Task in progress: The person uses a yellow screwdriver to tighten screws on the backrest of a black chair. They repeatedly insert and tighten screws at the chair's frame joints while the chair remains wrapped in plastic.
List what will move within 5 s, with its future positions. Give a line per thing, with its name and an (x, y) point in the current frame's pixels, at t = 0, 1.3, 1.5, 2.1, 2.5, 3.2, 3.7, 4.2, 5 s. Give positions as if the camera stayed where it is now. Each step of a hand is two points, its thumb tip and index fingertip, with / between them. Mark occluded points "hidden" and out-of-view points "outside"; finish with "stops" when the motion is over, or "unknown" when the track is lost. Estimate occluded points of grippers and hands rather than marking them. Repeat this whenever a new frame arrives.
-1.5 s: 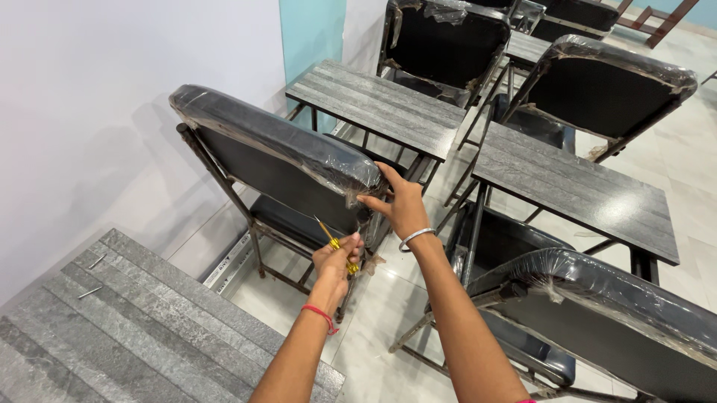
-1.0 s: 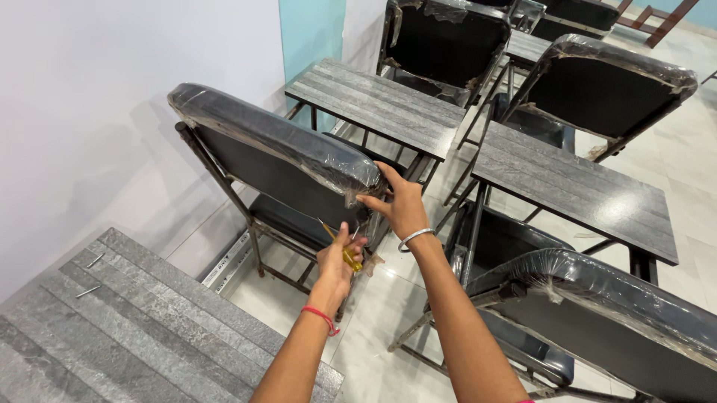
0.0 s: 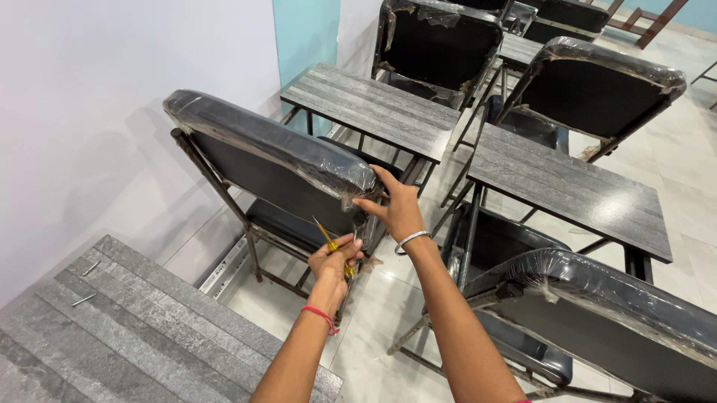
yellow screwdriver: (333, 246) (340, 252) (322, 264) (197, 323) (194, 342) (201, 347) stops
left hand: (358, 242)/(351, 237) (338, 227)/(355, 238) (310, 253)/(330, 252) (200, 330)/(189, 325) (196, 347)/(190, 343) (228, 336)/(193, 323) (347, 243)/(356, 248) (362, 234)/(356, 229) (353, 236)/(361, 240)

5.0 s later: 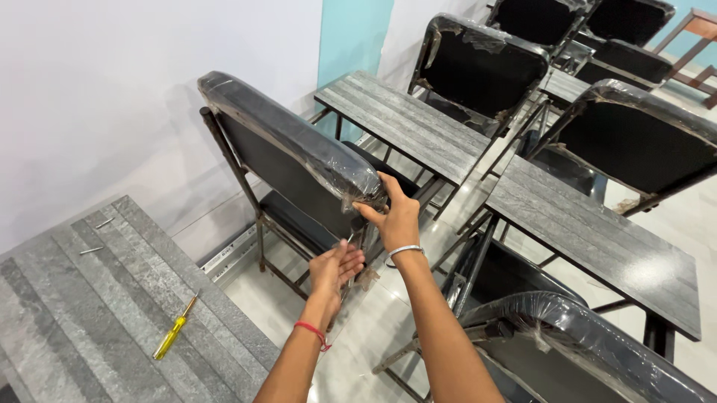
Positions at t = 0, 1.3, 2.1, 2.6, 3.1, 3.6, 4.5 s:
left hand: (346, 243)/(354, 249) (351, 243)/(346, 235) (350, 245)/(341, 234) (347, 241)/(343, 238) stops

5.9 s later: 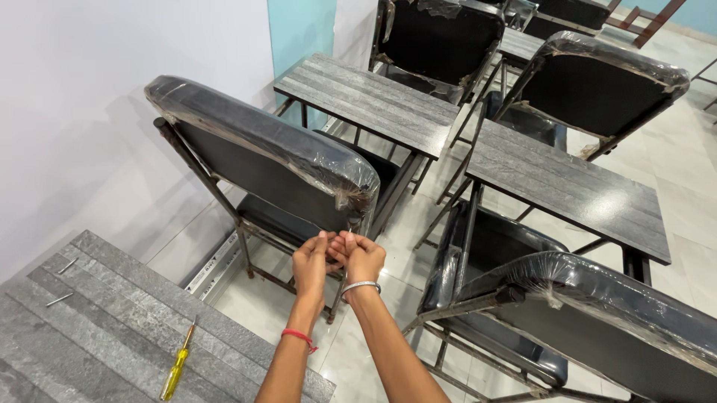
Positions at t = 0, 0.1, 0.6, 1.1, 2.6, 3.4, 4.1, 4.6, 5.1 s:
yellow screwdriver: (180, 358) (180, 358) (180, 358) (180, 358) (180, 358) (180, 358) (307, 301) (327, 293) (324, 293)
left hand: (321, 234)/(334, 237) (320, 234)/(334, 238) (314, 235)/(327, 238) (312, 237)/(325, 239) (341, 225)/(341, 223) (207, 347)/(177, 343) (316, 284)/(321, 279) (334, 266)/(343, 266) (336, 266)/(340, 265)
right hand: (349, 232)/(342, 233) (346, 230)/(341, 233) (355, 230)/(346, 231) (341, 227)/(343, 238) (347, 231)/(342, 241) (311, 320)/(305, 324) (316, 301)/(312, 299) (328, 285)/(333, 290) (327, 285)/(331, 289)

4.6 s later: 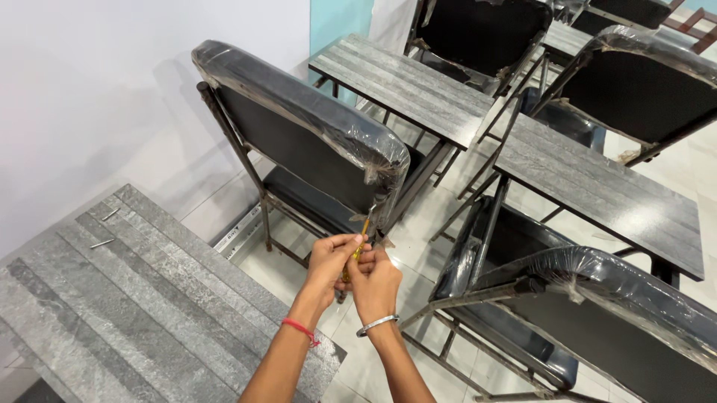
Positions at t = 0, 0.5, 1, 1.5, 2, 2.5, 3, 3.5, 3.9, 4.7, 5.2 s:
yellow screwdriver: (357, 251) (354, 252) (354, 253) (358, 244) (358, 243) (363, 244) (363, 252) (346, 220) (331, 223) (326, 221) (332, 223)
right hand: (351, 255)/(355, 260) (350, 255)/(353, 260) (350, 256)/(350, 259) (354, 250)/(356, 259) (353, 243)/(354, 252) (361, 239)/(359, 252) (352, 252)/(366, 254) (348, 242)/(357, 245) (346, 246)/(358, 250) (346, 246)/(358, 250) (344, 240)/(350, 250)

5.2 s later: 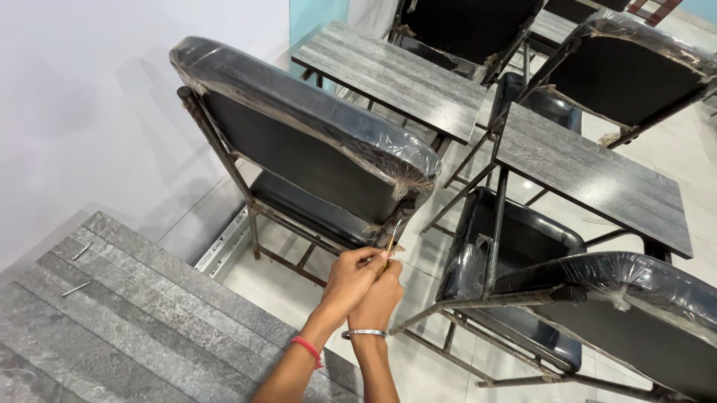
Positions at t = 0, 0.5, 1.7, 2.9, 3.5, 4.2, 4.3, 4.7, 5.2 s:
yellow screwdriver: (388, 257) (388, 247) (375, 262) (384, 257) (382, 258) (370, 270) (368, 268) (377, 272) (368, 267)
left hand: (384, 255)/(387, 257) (365, 255)/(377, 259) (351, 266)/(360, 273) (373, 291)/(374, 295) (369, 279)/(364, 280) (367, 289)/(367, 282) (360, 285)/(363, 279) (371, 283)/(377, 289) (361, 283)/(363, 275)
right hand: (369, 258)/(376, 267) (385, 254)/(361, 264) (387, 249)/(368, 255) (389, 252)/(373, 258) (386, 248)/(371, 253) (385, 243)/(370, 251) (379, 244)/(369, 252) (388, 247)/(375, 253) (374, 254)/(377, 253)

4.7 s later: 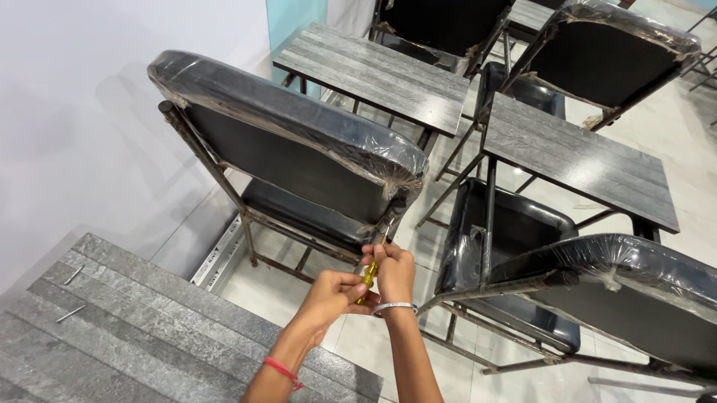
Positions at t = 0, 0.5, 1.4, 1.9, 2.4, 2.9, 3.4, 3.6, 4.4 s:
left hand: (365, 282)/(372, 288) (355, 283)/(357, 274) (372, 289)/(362, 280) (374, 297)/(375, 289) (354, 266)/(361, 284) (363, 276)/(352, 277) (360, 272)/(366, 288) (360, 270)/(370, 289) (367, 274)/(372, 299)
right hand: (380, 245)/(367, 252) (366, 253)/(370, 252) (372, 251)/(373, 250) (380, 254)/(372, 250) (370, 245)/(368, 243) (365, 249)/(370, 244) (374, 252)/(362, 242) stops

